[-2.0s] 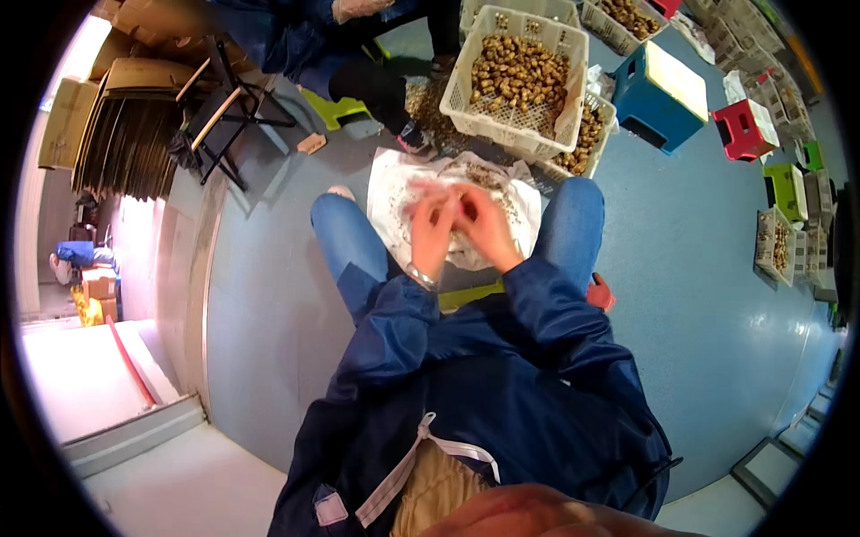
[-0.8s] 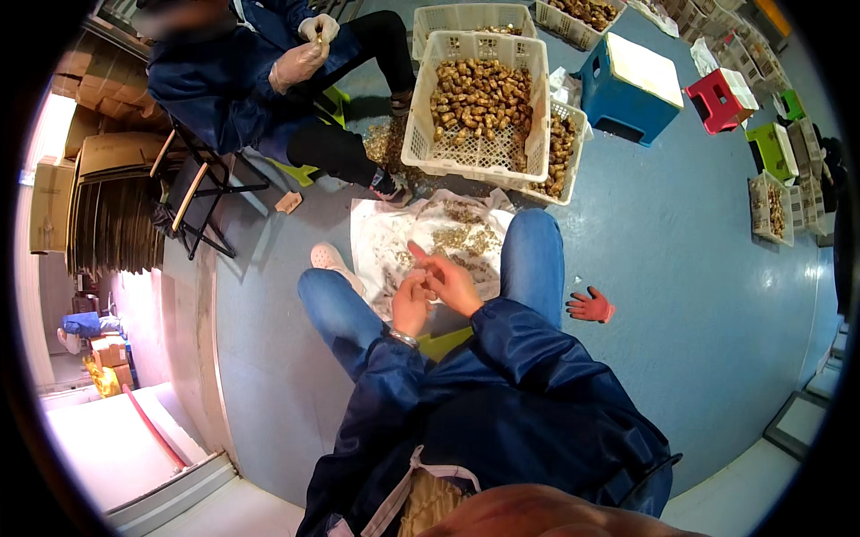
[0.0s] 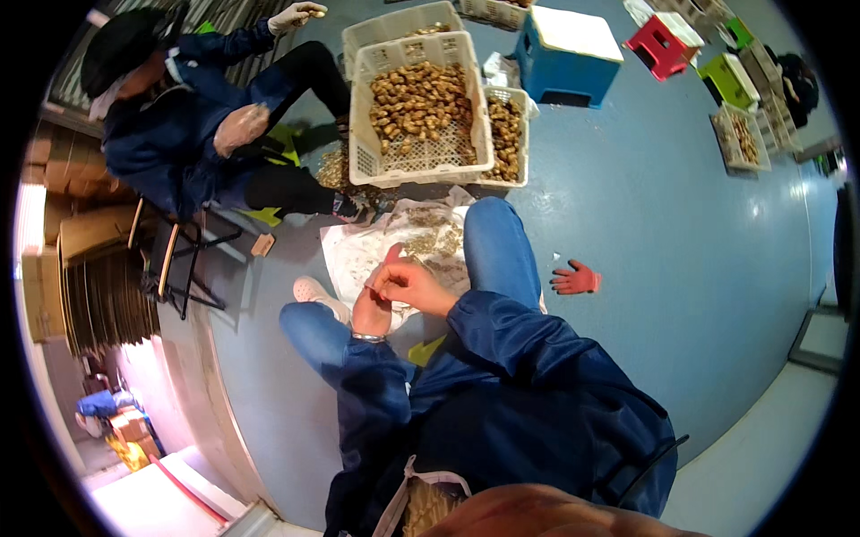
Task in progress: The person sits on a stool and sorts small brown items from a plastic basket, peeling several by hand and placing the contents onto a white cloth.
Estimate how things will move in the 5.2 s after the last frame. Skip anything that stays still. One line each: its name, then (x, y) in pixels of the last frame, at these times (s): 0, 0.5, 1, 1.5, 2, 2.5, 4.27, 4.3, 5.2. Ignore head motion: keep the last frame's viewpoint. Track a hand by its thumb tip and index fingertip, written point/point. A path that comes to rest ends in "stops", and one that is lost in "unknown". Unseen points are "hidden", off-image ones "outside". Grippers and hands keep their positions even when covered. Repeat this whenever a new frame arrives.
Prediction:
red work glove: (578, 279) (578, 279) (578, 279) (578, 279) (582, 287) (583, 209) (418, 282) (418, 282) (384, 257)
left hand: (376, 274)/(391, 258) (392, 256)/(407, 241) (387, 224)/(406, 218) (379, 206)/(393, 204) (356, 266)/(373, 273) (383, 261)/(391, 259) (404, 285)/(402, 290) (404, 285)/(403, 290) (401, 289)/(403, 283)
right hand: (381, 296)/(375, 294) (381, 297)/(380, 301) (378, 308)/(373, 313) (412, 290)/(406, 290) (571, 271)/(554, 279) (581, 216)/(590, 210) (421, 271)/(418, 262) (420, 271)/(418, 261) (377, 264)/(361, 250)

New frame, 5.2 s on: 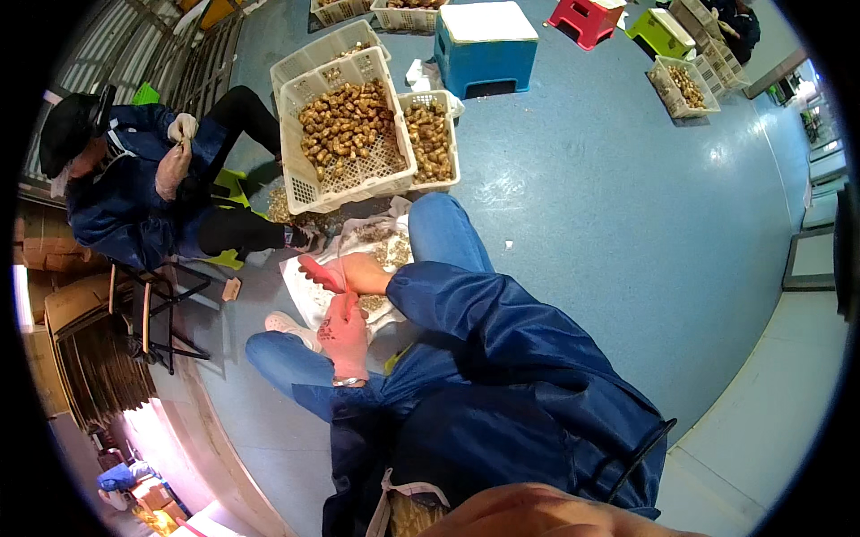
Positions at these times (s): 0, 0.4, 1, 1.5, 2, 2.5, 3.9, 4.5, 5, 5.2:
red work glove: (328, 275) (342, 250) hidden hidden hidden hidden hidden hidden hidden hidden
small metal peeler: (509, 244) (509, 244) (509, 244) (512, 242) (514, 241) (516, 239) (625, 217) (584, 88) hidden hidden
green plastic stool with white seat: (398, 358) (398, 358) (398, 358) (398, 358) (398, 358) (398, 358) (398, 358) (398, 358) (427, 368) (433, 356)
left hand: (350, 303)/(352, 297) (366, 295)/(366, 285) (394, 306)/(397, 294) (366, 261)/(357, 237) (337, 301)/(343, 288) (343, 283)/(364, 281) (281, 170)/(302, 165) (394, 164)/(402, 178) (375, 409)/(386, 417) (409, 392)/(410, 408)
right hand: (328, 285)/(311, 274) (342, 242)/(333, 240) (325, 215)/(314, 216) (474, 136)/(461, 128) (507, 266)/(510, 251) (521, 231)/(518, 231) (632, 213)/(624, 214) (590, 85)/(583, 93) (517, 64)/(521, 72) (546, 68)/(550, 72)

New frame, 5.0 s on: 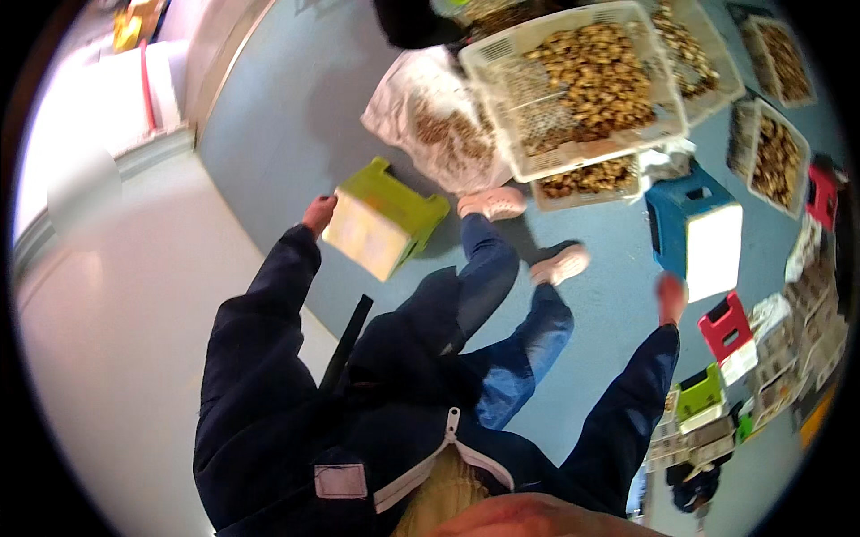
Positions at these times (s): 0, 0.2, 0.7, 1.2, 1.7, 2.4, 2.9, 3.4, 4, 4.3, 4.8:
small metal peeler: hidden hidden hidden hidden (664, 267) (706, 283) hidden hidden (614, 264) (608, 246) (608, 236)
green plastic stool with white seat: (380, 219) (393, 214) (406, 224) (464, 292) (542, 313) (554, 302) stops
blue plastic stool with white seat: (693, 232) (693, 232) (693, 232) (693, 232) (693, 232) (693, 232) (707, 252) (711, 296) stops
white cloth with peelings: (438, 121) (438, 121) (438, 121) (438, 121) (438, 121) (438, 121) (438, 121) (438, 121) (438, 121) (458, 134) (471, 157)
left hand: (336, 196)/(336, 198) (361, 207)/(352, 205) (371, 202)/(361, 202) (447, 278)/(436, 287) (494, 298)/(488, 299) (455, 262)/(452, 258) (419, 276)/(419, 275) (407, 255)/(410, 239) (511, 215)/(492, 196) (495, 199)/(484, 183) (517, 213)/(515, 210)
right hand: (665, 276)/(659, 275) (665, 296)/(663, 297) (681, 314)/(681, 315) (680, 292)/(679, 292) (665, 261)/(663, 265) (708, 293)/(706, 279) (714, 268)/(713, 257) (725, 345)/(725, 338) (639, 251)/(618, 233) (629, 244)/(611, 232) (621, 233)/(598, 227)

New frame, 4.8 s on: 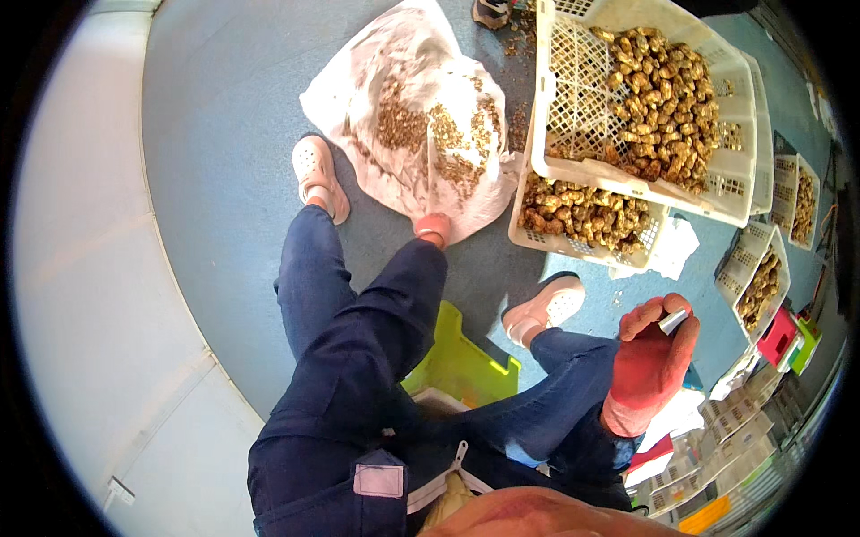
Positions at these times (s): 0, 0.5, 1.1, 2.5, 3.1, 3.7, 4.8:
small metal peeler: (673, 321) (649, 306) (465, 279) (644, 220) (751, 259) hidden (713, 249)
white cloth with peelings: (419, 128) (426, 182) (427, 194) (420, 271) stops
left hand: (445, 226)/(442, 222) (508, 300)/(506, 298) (396, 220)/(385, 215) (450, 181)/(455, 165) (660, 156)/(663, 115) (684, 135)/(684, 99) (645, 74)/(658, 82)
right hand: (698, 323)/(664, 301) (677, 312)/(636, 283) (476, 270)/(459, 267) (656, 236)/(633, 207) (763, 280)/(752, 252) (724, 307)/(736, 285) (718, 263)/(713, 239)

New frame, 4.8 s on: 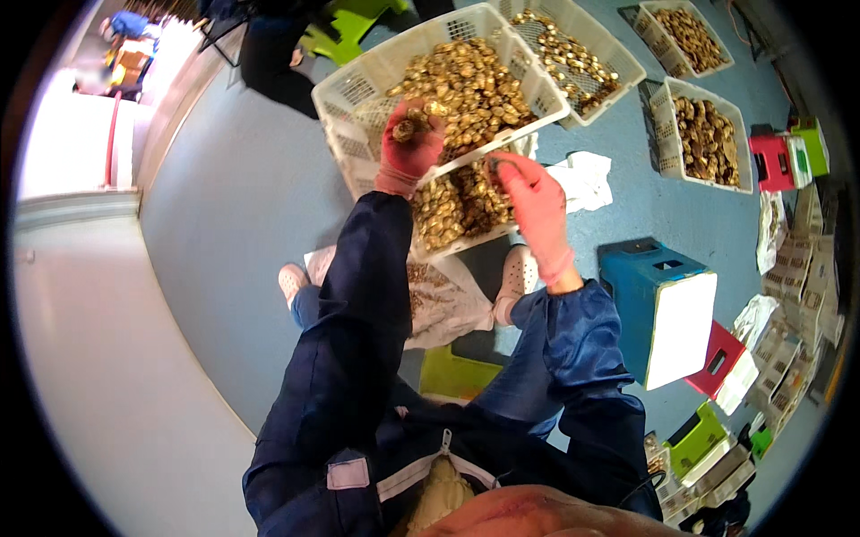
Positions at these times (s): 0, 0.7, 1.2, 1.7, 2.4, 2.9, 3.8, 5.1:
small metal peeler: (493, 165) (380, 310) (377, 318) (376, 317) (394, 298) (395, 296) (373, 336) (369, 338)
handful of small brown bulbs: (414, 124) (365, 323) (365, 341) (370, 331) (381, 320) (381, 321) (369, 341) (364, 348)
left hand: (399, 107)/(411, 103) (353, 319)/(360, 304) (350, 332)/(354, 316) (375, 335)/(375, 316) (393, 332)/(391, 309) (392, 332)/(391, 311) (376, 348)/(375, 323) (375, 353)/(376, 332)
right hand: (503, 170)/(493, 159) (386, 312)/(380, 302) (385, 316)/(374, 311) (381, 317)/(375, 314) (396, 305)/(399, 293) (391, 299)/(392, 288) (371, 337)/(366, 327) (368, 335)/(364, 324)

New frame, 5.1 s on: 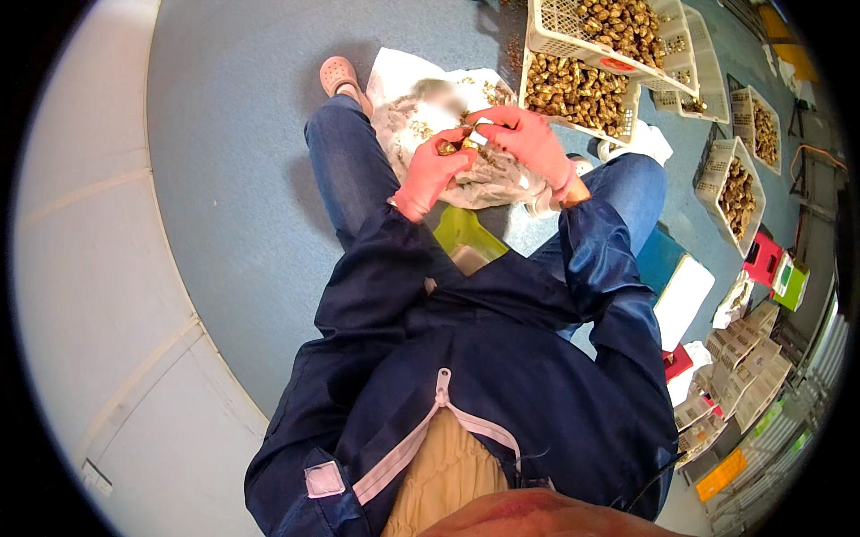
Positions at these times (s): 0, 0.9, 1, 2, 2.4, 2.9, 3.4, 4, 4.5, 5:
small metal peeler: (480, 133) (479, 131) (488, 122) (484, 122) (479, 121) (470, 122) (469, 128) (481, 120) (478, 119) (496, 117)
right hand: (489, 127)/(479, 117) (487, 125)/(479, 120) (490, 123)/(481, 117) (495, 123)/(486, 119) (500, 121)/(493, 115) (484, 130)/(480, 124) (482, 132)/(478, 125) (487, 122)/(485, 118) (484, 127)/(483, 121) (503, 114)/(496, 112)

